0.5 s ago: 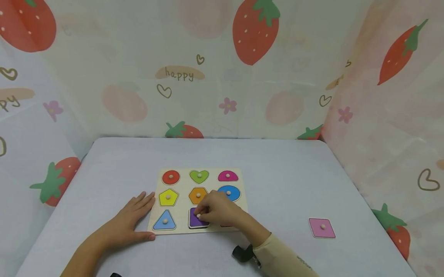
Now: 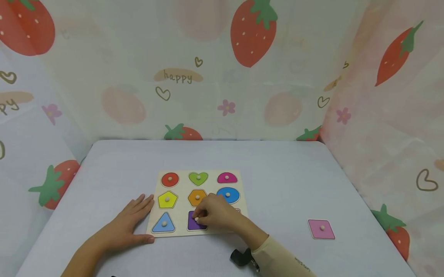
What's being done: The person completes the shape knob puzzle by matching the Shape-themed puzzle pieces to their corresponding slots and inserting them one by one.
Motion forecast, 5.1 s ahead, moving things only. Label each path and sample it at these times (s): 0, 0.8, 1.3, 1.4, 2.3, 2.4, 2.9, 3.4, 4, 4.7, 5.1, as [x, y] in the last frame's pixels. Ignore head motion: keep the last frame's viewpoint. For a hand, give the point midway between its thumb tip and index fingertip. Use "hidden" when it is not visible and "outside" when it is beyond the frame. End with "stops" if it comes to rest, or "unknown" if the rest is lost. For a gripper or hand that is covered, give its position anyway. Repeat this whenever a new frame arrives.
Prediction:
right hand: [194, 215] [194, 214] [194, 212] [197, 210] [251, 197] [257, 197] [289, 203] [308, 217] [311, 224] [311, 224] [307, 219]

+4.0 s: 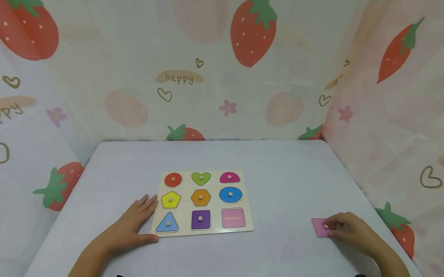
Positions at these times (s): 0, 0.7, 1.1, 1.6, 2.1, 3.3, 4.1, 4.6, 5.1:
pink rectangle puzzle piece: [325, 228] [325, 229] [321, 224] [309, 212] [288, 202] [244, 193] [235, 210] [234, 215] [233, 218]
right hand: [314, 223] [314, 222] [310, 218] [299, 205] [280, 198] [239, 190] [231, 206] [230, 208] [228, 212]

